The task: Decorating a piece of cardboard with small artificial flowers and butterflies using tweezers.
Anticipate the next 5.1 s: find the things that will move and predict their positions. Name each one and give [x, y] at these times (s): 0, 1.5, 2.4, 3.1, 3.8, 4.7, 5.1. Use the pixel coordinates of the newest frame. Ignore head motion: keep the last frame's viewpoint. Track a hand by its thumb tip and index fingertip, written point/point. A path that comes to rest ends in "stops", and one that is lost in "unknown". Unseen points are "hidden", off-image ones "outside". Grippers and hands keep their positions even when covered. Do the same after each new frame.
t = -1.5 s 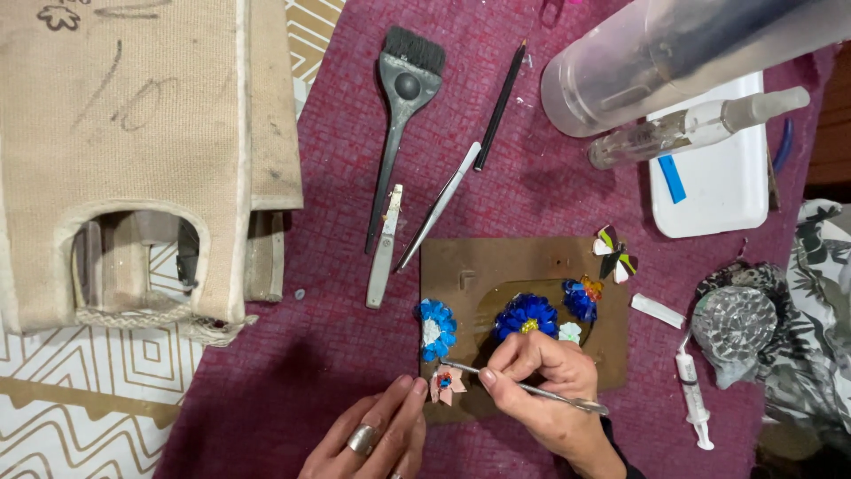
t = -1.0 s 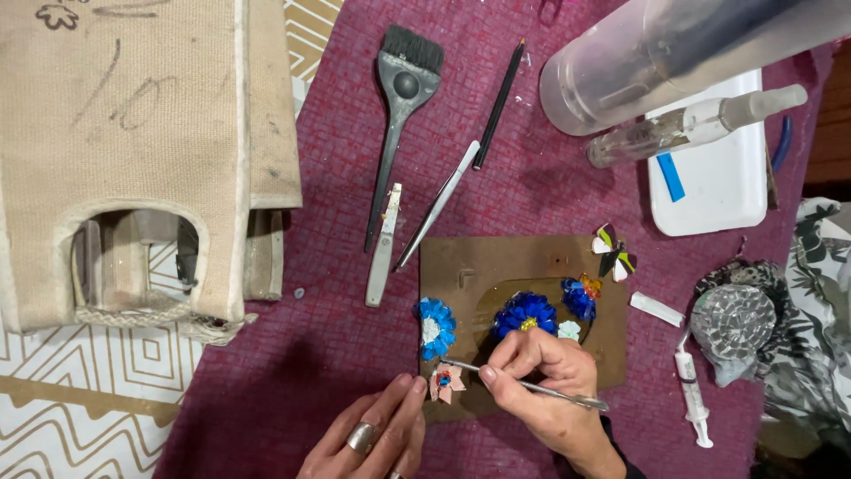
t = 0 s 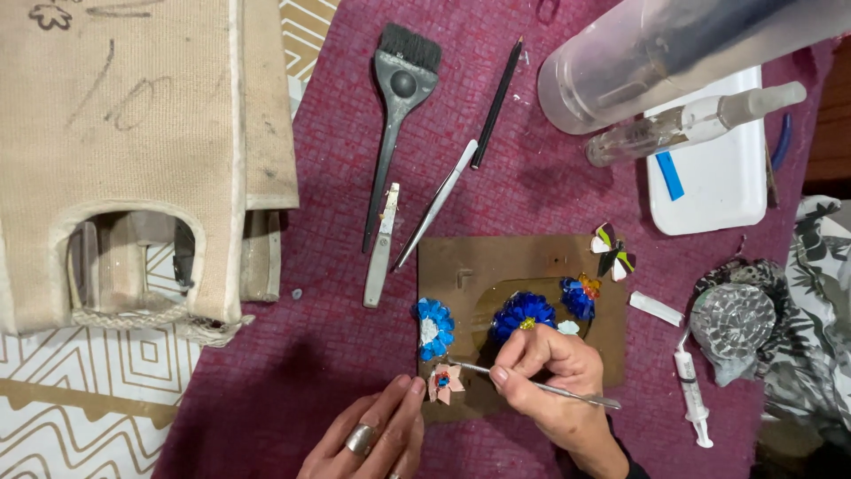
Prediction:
right hand: [498, 372]/[526, 382] [488, 370]/[521, 382] [481, 374]/[509, 385] [488, 372]/[523, 385] [490, 371]/[517, 385] [492, 373]/[524, 389] [486, 375]/[515, 391]

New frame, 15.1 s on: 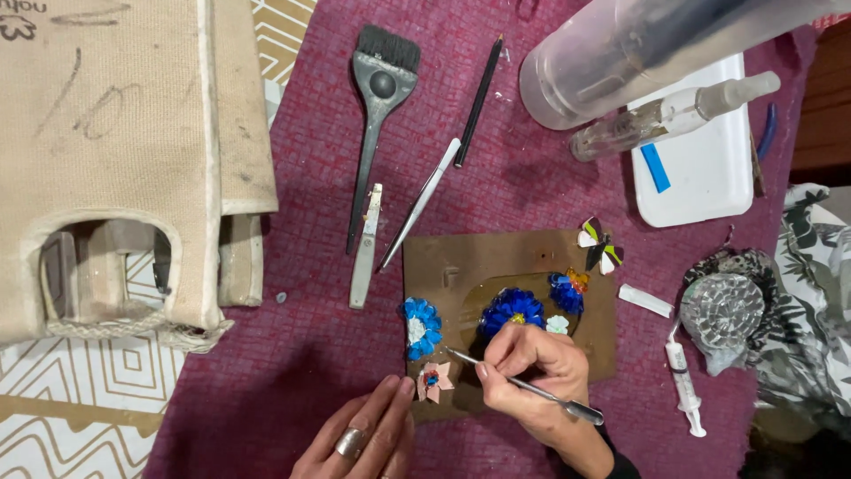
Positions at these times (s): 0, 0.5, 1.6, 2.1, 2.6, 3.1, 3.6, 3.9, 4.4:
brown cardboard decorated with flowers: [511, 323] [511, 323] [511, 323] [511, 323] [512, 329] [560, 364] [644, 428] outside [679, 471]
thin metal spatula tool: [524, 385] [525, 391] [525, 390] [691, 394] [645, 441] [741, 475] outside outside outside
left hand: [396, 423]/[402, 411] [396, 422]/[401, 415] [392, 424]/[398, 409] [374, 439]/[383, 431] [398, 468]/[363, 382] [461, 459]/[467, 433] outside/[535, 476] outside outside
right hand: [480, 369]/[512, 381] [479, 376]/[513, 387] [480, 373]/[513, 387] [671, 359]/[665, 343] [627, 418]/[645, 402] [713, 438]/[734, 419] outside outside outside

